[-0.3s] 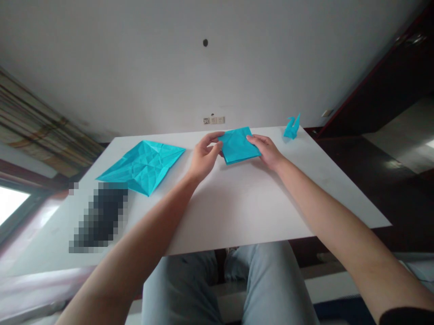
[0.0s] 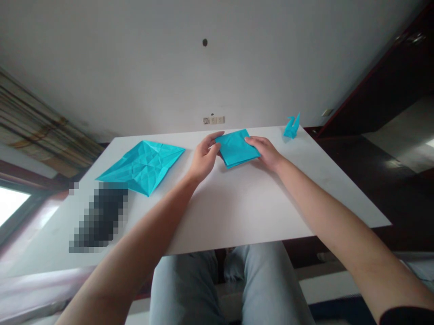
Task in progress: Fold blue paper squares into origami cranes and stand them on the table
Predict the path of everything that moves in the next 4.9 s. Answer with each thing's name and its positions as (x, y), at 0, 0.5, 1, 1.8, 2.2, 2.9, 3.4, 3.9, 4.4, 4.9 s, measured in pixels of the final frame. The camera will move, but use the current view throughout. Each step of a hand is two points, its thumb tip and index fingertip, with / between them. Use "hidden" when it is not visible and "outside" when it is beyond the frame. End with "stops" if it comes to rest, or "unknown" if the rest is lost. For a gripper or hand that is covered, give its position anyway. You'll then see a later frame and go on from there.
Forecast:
partly folded blue origami paper: (237, 148) (238, 147) (237, 148) (237, 132) (228, 129) (232, 136) (237, 150) (231, 153) (230, 154) (235, 153)
left hand: (221, 142)/(224, 133) (223, 143)/(225, 134) (222, 138)/(219, 143) (226, 145)/(221, 136) (227, 145)/(205, 121) (229, 143)/(223, 138) (220, 151)/(227, 147) (225, 165)/(226, 153) (237, 173)/(231, 155) (232, 163)/(232, 156)
right hand: (243, 137)/(242, 145) (243, 137)/(241, 143) (248, 130)/(243, 135) (245, 135)/(247, 121) (237, 146)/(241, 146) (235, 151)/(231, 146) (238, 149)/(238, 136) (241, 152)/(238, 143) (243, 162)/(240, 164) (241, 154)/(239, 147)

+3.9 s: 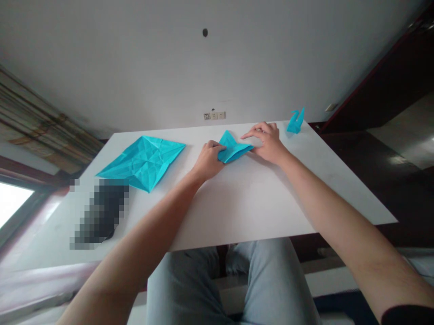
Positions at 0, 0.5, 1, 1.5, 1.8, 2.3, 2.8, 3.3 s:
left hand: (226, 162)/(228, 149) (238, 169)/(233, 152) (233, 159)/(233, 152) (231, 160)/(234, 150) (233, 161)/(231, 149) (231, 160)/(219, 138) (229, 161)/(218, 137) (229, 159)/(224, 139)
right hand: (243, 148)/(239, 139) (245, 159)/(241, 160) (243, 150)/(240, 143) (245, 149)/(251, 149) (240, 153)/(244, 150) (237, 161)/(237, 150) (236, 160)/(236, 146) (236, 158)/(235, 132)

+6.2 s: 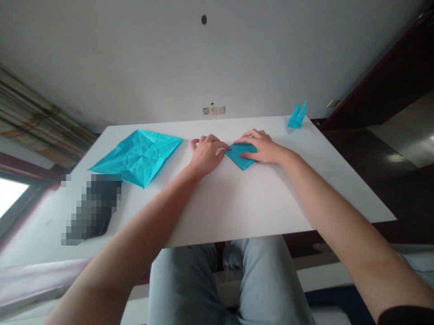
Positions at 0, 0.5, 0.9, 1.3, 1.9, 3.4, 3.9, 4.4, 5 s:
left hand: (225, 150)/(230, 150) (224, 150)/(228, 145) (235, 163)/(231, 145) (235, 163)/(235, 148) (230, 158)/(235, 149) (240, 167)/(228, 143) (230, 151)/(220, 146) (223, 153)/(233, 146) (234, 156)/(232, 148)
right hand: (239, 156)/(233, 144) (239, 154)/(234, 144) (242, 149)/(237, 144) (242, 150)/(239, 149) (245, 146)/(241, 144) (238, 157)/(236, 147) (239, 157)/(239, 149) (241, 159)/(238, 151) (241, 163)/(238, 153)

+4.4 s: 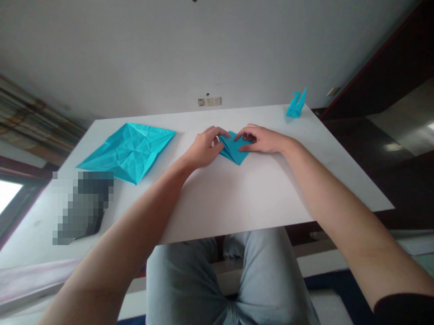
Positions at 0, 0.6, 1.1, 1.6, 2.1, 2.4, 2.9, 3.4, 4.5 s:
partly folded blue origami paper: (235, 147) (235, 152) (235, 151) (236, 151) (236, 152) (234, 146) (229, 138) (244, 154) (245, 163)
left hand: (219, 145)/(229, 138) (230, 149)/(229, 141) (238, 162)/(231, 146) (237, 162)/(231, 145) (231, 158)/(228, 146) (231, 136)/(225, 132) (227, 119)/(212, 125) (237, 130)/(229, 130) (240, 123)/(231, 134)
right hand: (238, 152)/(235, 143) (238, 156)/(235, 146) (236, 153)/(238, 144) (236, 153)/(238, 143) (235, 149)/(236, 139) (237, 130)/(234, 131) (234, 132)/(238, 129) (235, 137)/(238, 138) (234, 150)/(237, 147)

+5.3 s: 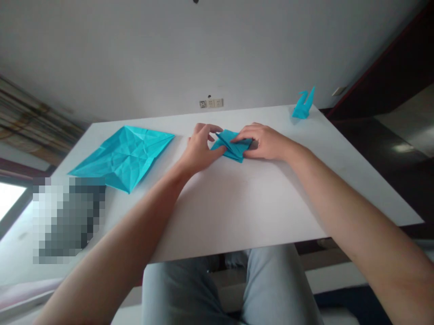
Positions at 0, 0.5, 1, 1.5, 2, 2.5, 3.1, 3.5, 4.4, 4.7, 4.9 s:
partly folded blue origami paper: (233, 145) (232, 145) (232, 146) (233, 144) (232, 150) (233, 153) (232, 159) (236, 163) (234, 158) (238, 159) (239, 160)
left hand: (222, 150)/(221, 133) (230, 153)/(222, 130) (235, 160)/(233, 141) (238, 162)/(230, 137) (236, 160)/(232, 142) (228, 152)/(227, 140) (224, 152)/(222, 147) (224, 157)/(232, 152) (223, 148)/(225, 133) (225, 147)/(228, 149) (232, 151)/(230, 151)
right hand: (241, 154)/(231, 148) (239, 156)/(230, 146) (237, 157)/(231, 144) (237, 154)/(232, 142) (238, 152)/(233, 142) (236, 150)/(233, 142) (236, 157)/(236, 143) (238, 156)/(238, 150) (236, 160)/(240, 144) (235, 157)/(232, 146) (240, 154)/(233, 148)

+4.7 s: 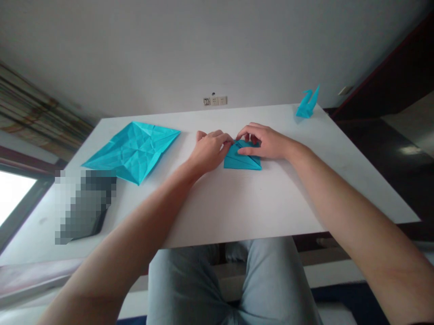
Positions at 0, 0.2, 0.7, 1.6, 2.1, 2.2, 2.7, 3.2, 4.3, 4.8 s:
partly folded blue origami paper: (241, 156) (242, 157) (246, 153) (246, 153) (246, 152) (246, 150) (242, 145) (244, 146) (238, 149) (238, 150)
left hand: (229, 144)/(231, 146) (235, 148)/(233, 149) (242, 157)/(235, 154) (238, 159)/(240, 153) (235, 150)/(235, 146) (232, 149)/(232, 143) (228, 144)/(227, 128) (237, 155)/(238, 126) (236, 158)/(239, 145) (235, 156)/(232, 128)
right hand: (238, 154)/(236, 143) (243, 151)/(236, 145) (251, 143)/(245, 143) (246, 143)/(244, 142) (249, 118)/(248, 142) (248, 119)/(252, 140) (243, 134)/(253, 140) (239, 134)/(250, 140) (244, 140)/(241, 137) (243, 152)/(239, 137)

